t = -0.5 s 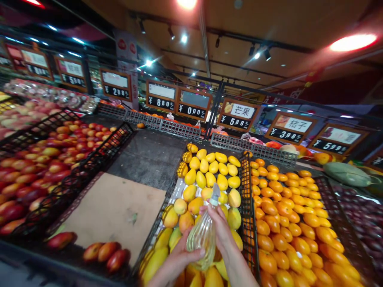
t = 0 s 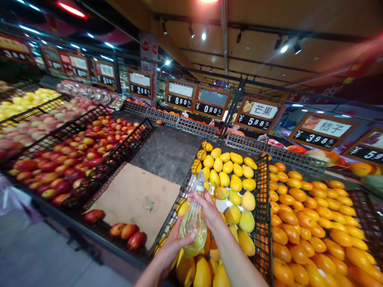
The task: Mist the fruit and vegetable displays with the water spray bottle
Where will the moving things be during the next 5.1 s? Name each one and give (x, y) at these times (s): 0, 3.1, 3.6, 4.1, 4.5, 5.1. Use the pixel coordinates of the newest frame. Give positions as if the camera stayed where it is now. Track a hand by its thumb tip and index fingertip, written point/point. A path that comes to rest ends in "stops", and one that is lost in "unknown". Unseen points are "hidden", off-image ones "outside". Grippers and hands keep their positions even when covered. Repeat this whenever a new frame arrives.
clear ribbed spray bottle: (194, 221) outside outside (13, 201) (4, 196) outside
right hand: (194, 191)/(194, 192) outside unknown

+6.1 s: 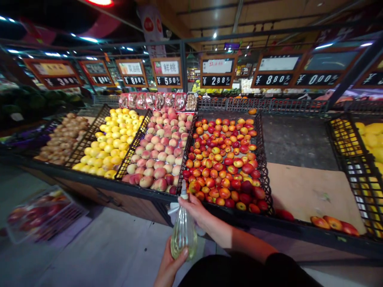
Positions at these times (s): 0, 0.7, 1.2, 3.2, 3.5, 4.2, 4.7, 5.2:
clear ribbed spray bottle: (184, 228) (243, 213) (208, 201) (202, 160) (214, 154) (248, 145) (230, 178) (191, 231)
left hand: (185, 247)/(182, 231) (244, 233)/(236, 213) (210, 216)/(205, 203) (207, 166)/(199, 164) (219, 162)/(212, 159) (256, 155)/(243, 150) (240, 201)/(221, 181) (187, 274)/(184, 232)
right hand: (178, 199)/(176, 194) (249, 186)/(247, 187) (206, 175)/(205, 176) unknown

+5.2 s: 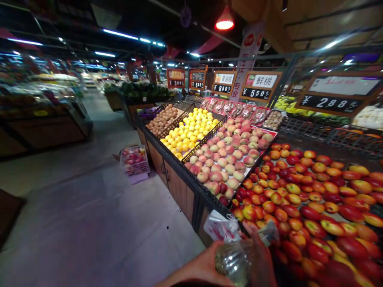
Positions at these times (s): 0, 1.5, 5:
clear ribbed spray bottle: (242, 257) (179, 174) (220, 163)
left hand: outside/(230, 250) (174, 185)/(179, 178) (206, 172)/(216, 164)
right hand: (252, 229)/(247, 224) (185, 157)/(185, 161) unknown

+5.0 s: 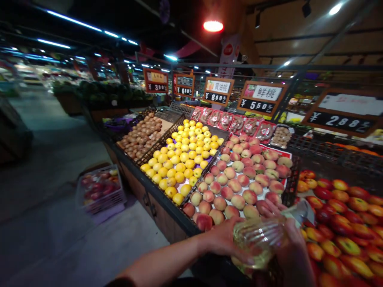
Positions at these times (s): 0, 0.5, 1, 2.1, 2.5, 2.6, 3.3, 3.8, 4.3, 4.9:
clear ribbed spray bottle: (264, 237) (227, 241) (147, 236) (118, 191) (148, 180) (147, 175) (132, 159) (153, 161) (158, 152) (147, 144)
left hand: (253, 274)/(249, 229) outside/(225, 248) (128, 259)/(150, 239) (103, 202)/(124, 192) (133, 186)/(152, 181) (133, 181)/(151, 178) (124, 164)/(135, 164) (144, 163)/(157, 163) (148, 155)/(161, 155) (139, 147)/(149, 146)

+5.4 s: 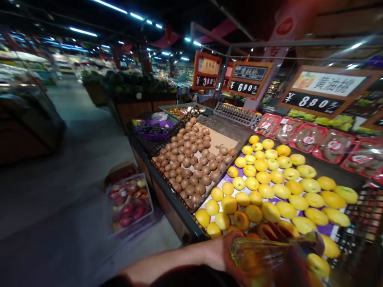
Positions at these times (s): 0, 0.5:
clear ribbed spray bottle: (266, 257) (208, 229)
left hand: outside/(253, 249) (182, 243)/(198, 233)
right hand: (288, 239)/(279, 227) (226, 214)/(225, 212)

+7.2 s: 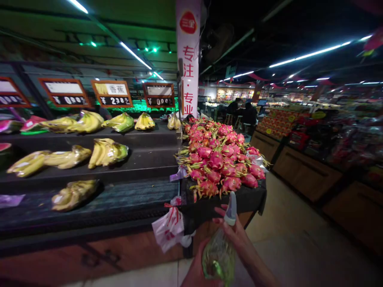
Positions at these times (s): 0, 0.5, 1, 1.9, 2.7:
clear ribbed spray bottle: (221, 249) (194, 229) (235, 216) (212, 197) (208, 182)
right hand: (223, 218)/(221, 207) (189, 214)/(188, 207) (231, 189)/(227, 191) (209, 182)/(204, 171) (203, 170)/(202, 165)

